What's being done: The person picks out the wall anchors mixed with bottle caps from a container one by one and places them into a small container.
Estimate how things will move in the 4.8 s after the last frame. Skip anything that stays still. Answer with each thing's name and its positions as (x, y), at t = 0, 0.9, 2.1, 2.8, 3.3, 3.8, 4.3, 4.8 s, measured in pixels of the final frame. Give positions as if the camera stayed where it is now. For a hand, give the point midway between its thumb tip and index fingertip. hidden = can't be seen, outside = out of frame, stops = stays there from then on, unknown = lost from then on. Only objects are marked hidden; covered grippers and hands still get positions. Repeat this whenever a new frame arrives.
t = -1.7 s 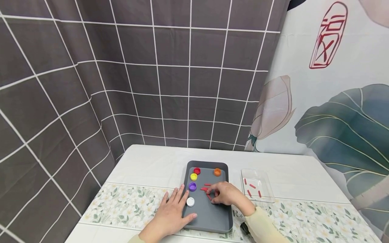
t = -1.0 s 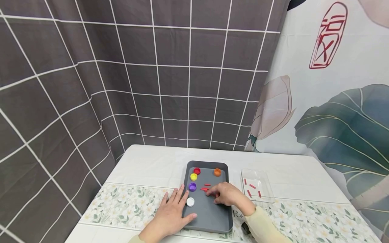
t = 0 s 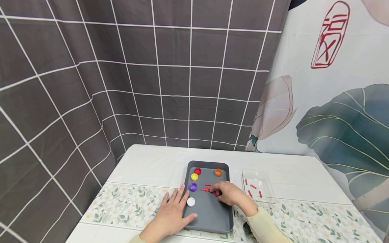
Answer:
red wall anchor: (215, 194) (215, 194) (217, 192) (231, 179) (241, 176) (256, 174) (263, 173) (259, 190)
right hand: (217, 198) (217, 197) (220, 196) (234, 181) (244, 179) (260, 176) (267, 175) (266, 173)

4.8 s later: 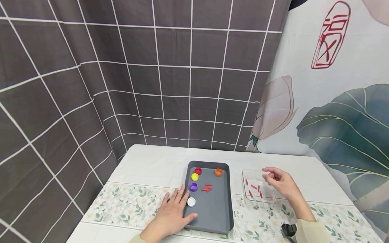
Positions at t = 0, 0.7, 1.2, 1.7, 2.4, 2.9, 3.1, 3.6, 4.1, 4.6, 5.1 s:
red wall anchor: (208, 190) (208, 190) (208, 190) (208, 190) (208, 190) (208, 190) (208, 190) (209, 189) (210, 190) (211, 189) (216, 185)
right hand: (267, 173) (245, 176) (232, 179) (223, 183) (211, 190) (212, 195) (212, 195) (211, 193) (214, 194) (213, 192) (219, 189)

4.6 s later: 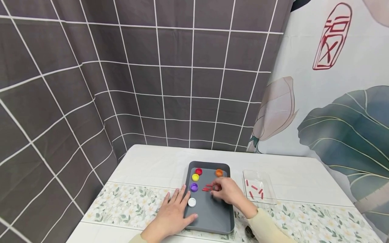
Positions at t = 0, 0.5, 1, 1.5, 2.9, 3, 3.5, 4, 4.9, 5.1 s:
red wall anchor: (212, 189) (217, 185) (228, 187) (243, 183) (260, 181) (260, 181) (256, 192) hidden hidden hidden
right hand: (214, 192) (220, 189) (230, 190) (246, 186) (263, 183) (263, 183) (257, 182) (237, 183) (215, 189) (212, 190)

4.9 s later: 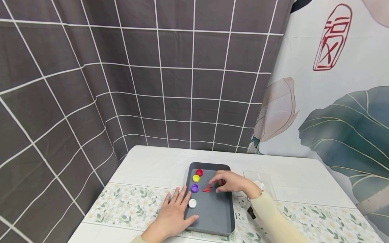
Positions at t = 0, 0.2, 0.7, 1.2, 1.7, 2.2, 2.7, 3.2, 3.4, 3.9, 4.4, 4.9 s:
red wall anchor: (206, 192) (206, 192) (206, 192) (206, 191) (206, 191) (206, 191) (206, 191) (207, 192) (208, 194) (211, 200) (212, 204) (211, 205)
right hand: (215, 190) (212, 191) (208, 193) (208, 193) (208, 194) (208, 194) (209, 194) (210, 195) (211, 196) (213, 197) (212, 207) (214, 205)

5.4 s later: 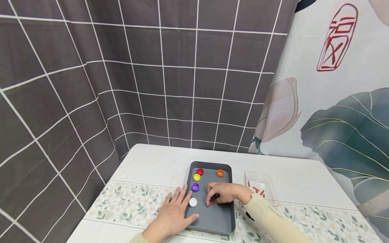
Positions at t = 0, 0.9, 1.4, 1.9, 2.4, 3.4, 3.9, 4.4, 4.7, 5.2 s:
red wall anchor: (211, 203) (211, 201) (211, 201) (212, 200) (220, 184) (255, 182) hidden hidden hidden hidden
right hand: (215, 206) (214, 205) (213, 204) (213, 203) (224, 187) (260, 181) (241, 180) (222, 186) (216, 189) (212, 191)

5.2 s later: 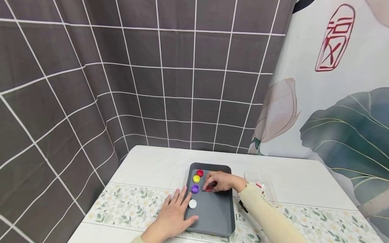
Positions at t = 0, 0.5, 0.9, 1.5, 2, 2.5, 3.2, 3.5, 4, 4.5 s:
red wall anchor: (208, 190) (209, 191) (209, 191) (209, 191) (208, 189) (233, 177) (254, 178) (256, 179) (252, 186) hidden
right hand: (212, 193) (212, 193) (211, 193) (211, 194) (211, 191) (237, 179) (258, 181) (259, 181) (250, 179) (226, 184)

